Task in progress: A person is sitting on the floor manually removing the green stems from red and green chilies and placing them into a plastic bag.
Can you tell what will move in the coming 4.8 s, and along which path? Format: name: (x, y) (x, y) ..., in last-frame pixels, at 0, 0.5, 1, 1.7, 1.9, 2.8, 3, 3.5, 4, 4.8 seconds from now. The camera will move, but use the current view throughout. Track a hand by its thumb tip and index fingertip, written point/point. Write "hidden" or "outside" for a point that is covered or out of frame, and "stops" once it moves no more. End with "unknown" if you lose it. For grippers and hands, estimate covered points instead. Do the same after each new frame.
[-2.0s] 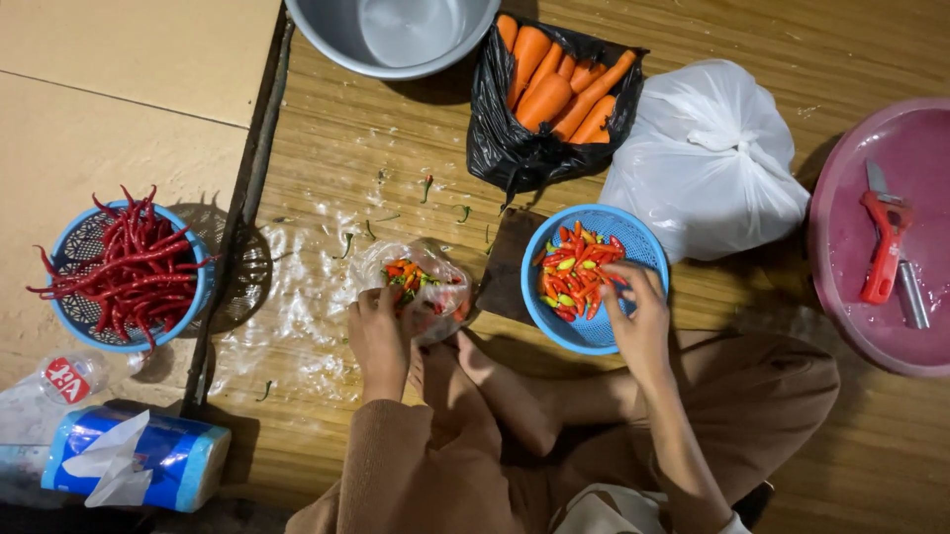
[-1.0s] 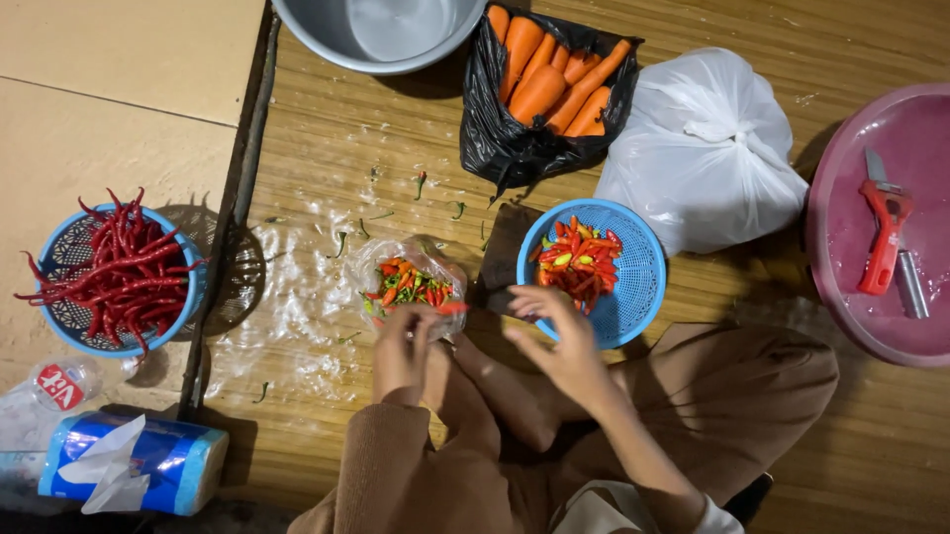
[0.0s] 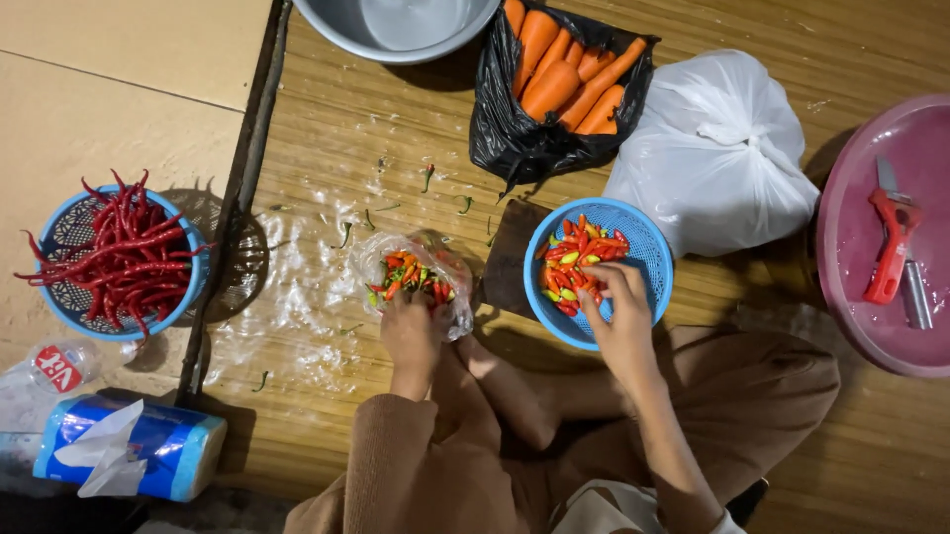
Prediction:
small red chili: hidden (495, 319) (521, 334) hidden hidden hidden hidden hidden hidden hidden
small red-orange chili: hidden hidden hidden hidden (419, 295) (559, 306) hidden hidden hidden hidden
small orange chili: hidden hidden hidden hidden hidden hidden hidden hidden (483, 335) (541, 326)
left hand: (444, 312)/(428, 307) (503, 338)/(497, 329) (506, 340)/(508, 335) (400, 300)/(392, 289) (428, 303)/(424, 289) (471, 322)/(462, 310) (419, 295)/(403, 287) (410, 283)/(398, 279) (489, 346)/(481, 335) (473, 345)/(472, 349)
right hand: (580, 290)/(584, 268) (493, 331)/(494, 315) (517, 339)/(508, 330) (603, 282)/(606, 264) (576, 291)/(577, 272) (554, 313)/(551, 296) (602, 287)/(598, 273) (576, 297)/(577, 278) (495, 350)/(491, 343) (553, 322)/(543, 316)

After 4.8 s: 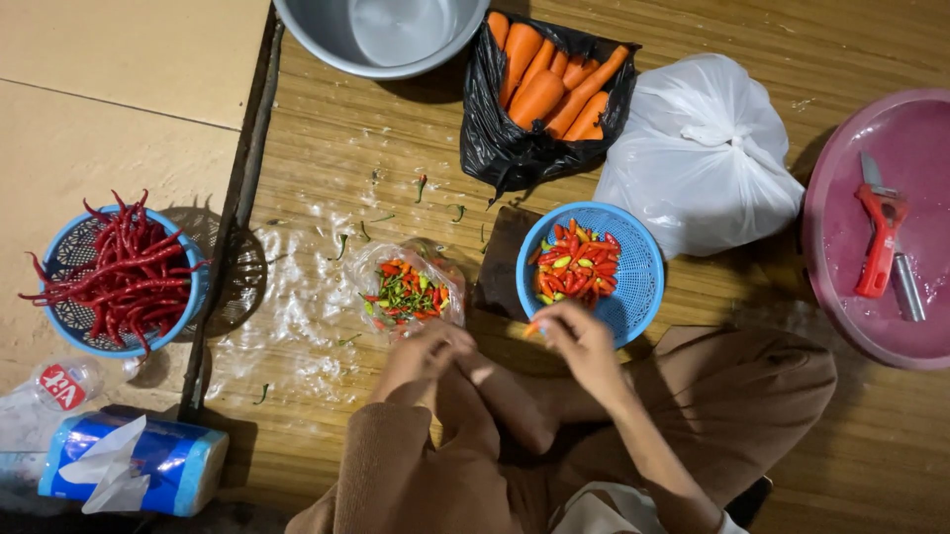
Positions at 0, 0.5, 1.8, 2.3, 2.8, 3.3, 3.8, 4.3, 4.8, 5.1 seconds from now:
small red-orange chili: hidden hidden hidden hidden (455, 344) (503, 352) (511, 345) (512, 347) (528, 342) hidden
left hand: (466, 350)/(465, 354) (400, 285)/(395, 273) (482, 336)/(489, 333) (386, 283)/(379, 270) (450, 341)/(432, 347) (498, 361)/(491, 352) (507, 366)/(501, 343) (508, 358)/(507, 348) (504, 356)/(507, 352) (415, 316)/(424, 304)
right hand: (543, 325)/(533, 319) (596, 288)/(590, 279) (552, 310)/(543, 317) (613, 284)/(608, 269) (492, 362)/(495, 328) (509, 345)/(507, 340) (521, 336)/(523, 335) (523, 338)/(531, 349) (538, 323)/(544, 332) (584, 295)/(584, 292)

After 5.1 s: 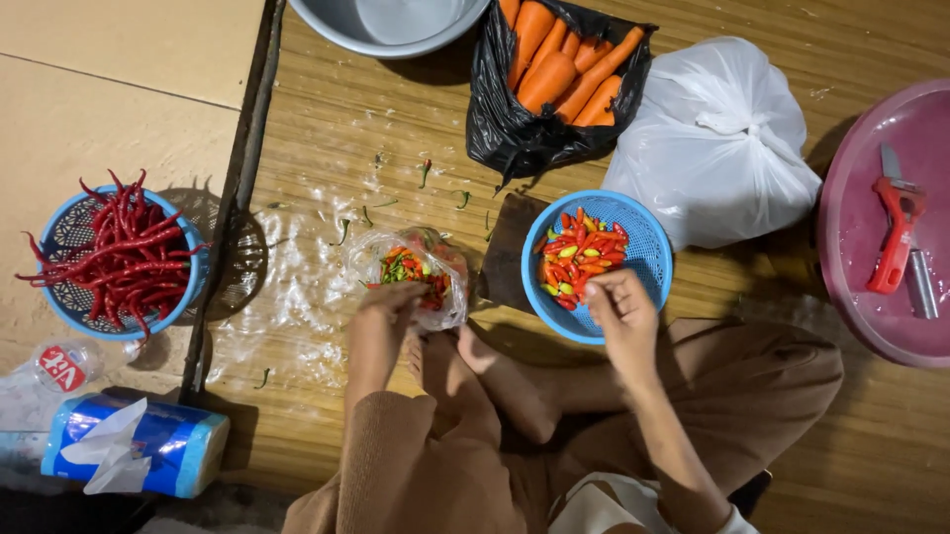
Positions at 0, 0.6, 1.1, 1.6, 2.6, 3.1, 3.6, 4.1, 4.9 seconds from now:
small yellow-green chili: hidden (378, 292) (511, 313) (553, 286) hidden hidden hidden hidden hidden
left hand: (417, 304)/(427, 292) (364, 293)/(363, 287) (493, 314)/(499, 305) (443, 297)/(445, 293) (404, 329)/(388, 306) (408, 329)/(393, 301) (401, 334)/(390, 308) (378, 325)/(361, 319) (458, 326)/(458, 321)
right hand: (592, 286)/(592, 284) (585, 285)/(592, 266) (516, 319)/(513, 307) (565, 293)/(563, 282) (597, 276)/(597, 256) (442, 319)/(438, 291) (436, 307)/(425, 297) (416, 296)/(428, 284) (465, 314)/(457, 308)

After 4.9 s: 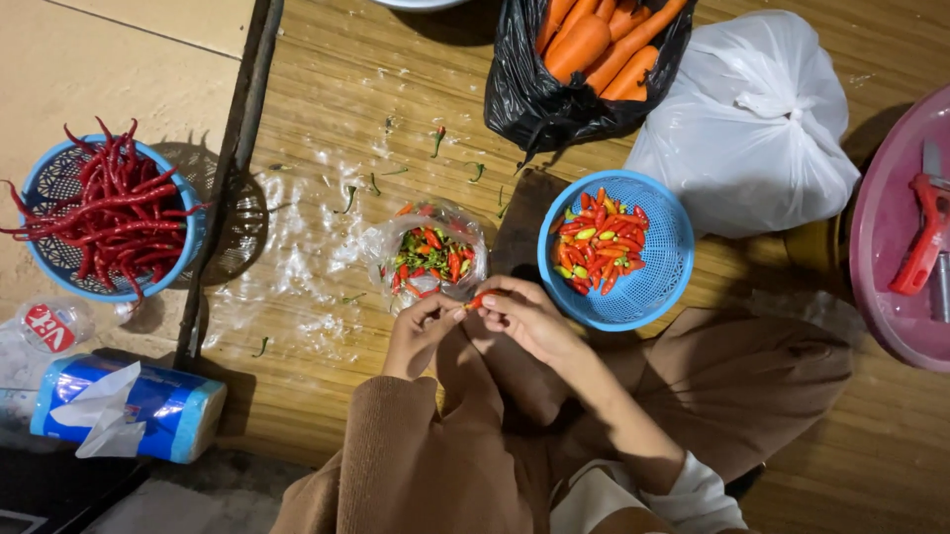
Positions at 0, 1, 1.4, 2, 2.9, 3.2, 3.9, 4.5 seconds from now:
small red-orange chili: hidden hidden (449, 276) (467, 295) hidden hidden hidden hidden
left hand: (474, 310)/(474, 305) (350, 290)/(352, 276) (431, 288)/(423, 271) (452, 303)/(454, 299) (445, 290)/(423, 285) (439, 291)/(429, 289) (453, 285)/(453, 280) (474, 285)/(469, 279)
right hand: (483, 299)/(474, 291) (454, 274)/(461, 251) (450, 282)/(449, 272) (475, 290)/(465, 288) (520, 277)/(518, 256) (524, 276)/(517, 261) (506, 287)/(498, 274) (497, 290)/(491, 282)

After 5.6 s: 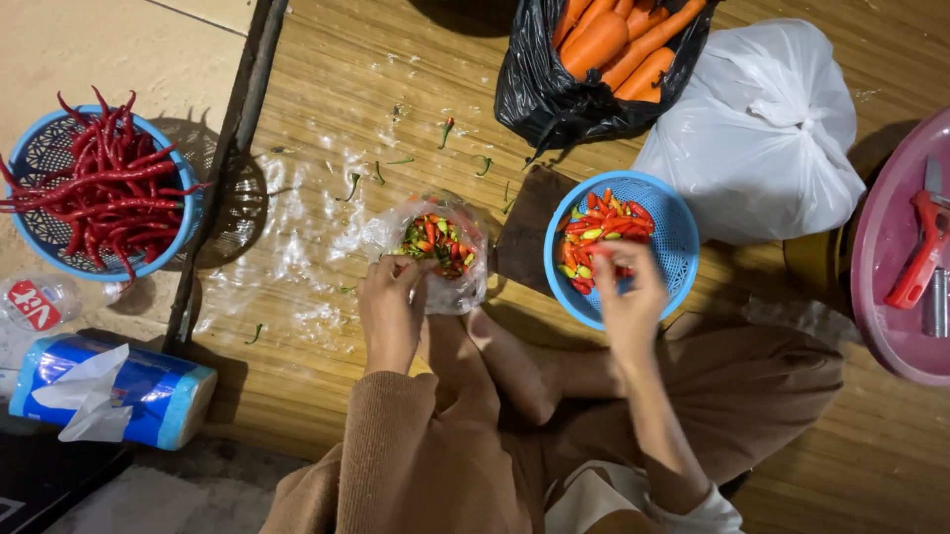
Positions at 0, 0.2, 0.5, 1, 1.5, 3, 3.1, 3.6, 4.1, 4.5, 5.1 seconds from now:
left hand: (421, 282)/(431, 269) (399, 283)/(406, 263) (396, 292)/(385, 289) (400, 295)/(380, 288) (389, 291)/(382, 287) (408, 279)/(398, 281) (399, 277)/(398, 273) (445, 261)/(440, 266) (465, 264)/(468, 260) (516, 290)/(516, 276) (517, 294)/(530, 291)
right hand: (597, 254)/(602, 245) (646, 251)/(649, 242) (626, 256)/(626, 246) (601, 257)/(598, 249) (585, 262)/(579, 253) (608, 248)/(620, 228) (600, 257)/(613, 237) (572, 265)/(580, 245) (553, 268)/(558, 248) (534, 276)/(537, 260) (542, 278)/(539, 271)

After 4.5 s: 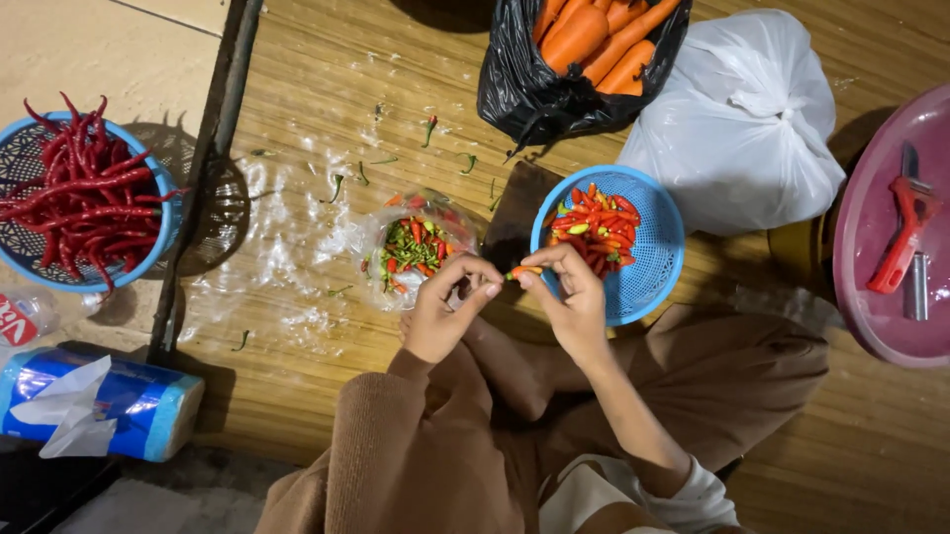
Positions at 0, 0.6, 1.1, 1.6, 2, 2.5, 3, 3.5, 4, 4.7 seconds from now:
left hand: (503, 289)/(502, 275) (504, 292)/(517, 289) (476, 284)/(493, 294) (410, 242)/(412, 241) (432, 238)/(424, 235) (417, 234)/(419, 236) (413, 216)/(427, 208) (354, 245)/(366, 220) (366, 261)/(348, 238) (367, 218)/(375, 190)
right hand: (520, 274)/(523, 258) (528, 276)/(526, 269) (546, 262)/(540, 256) (580, 255)/(579, 241) (544, 262)/(543, 247) (497, 274)/(493, 261) (439, 255)/(464, 197) (456, 252)/(448, 206) (449, 234)/(439, 190) (443, 233)/(415, 194)

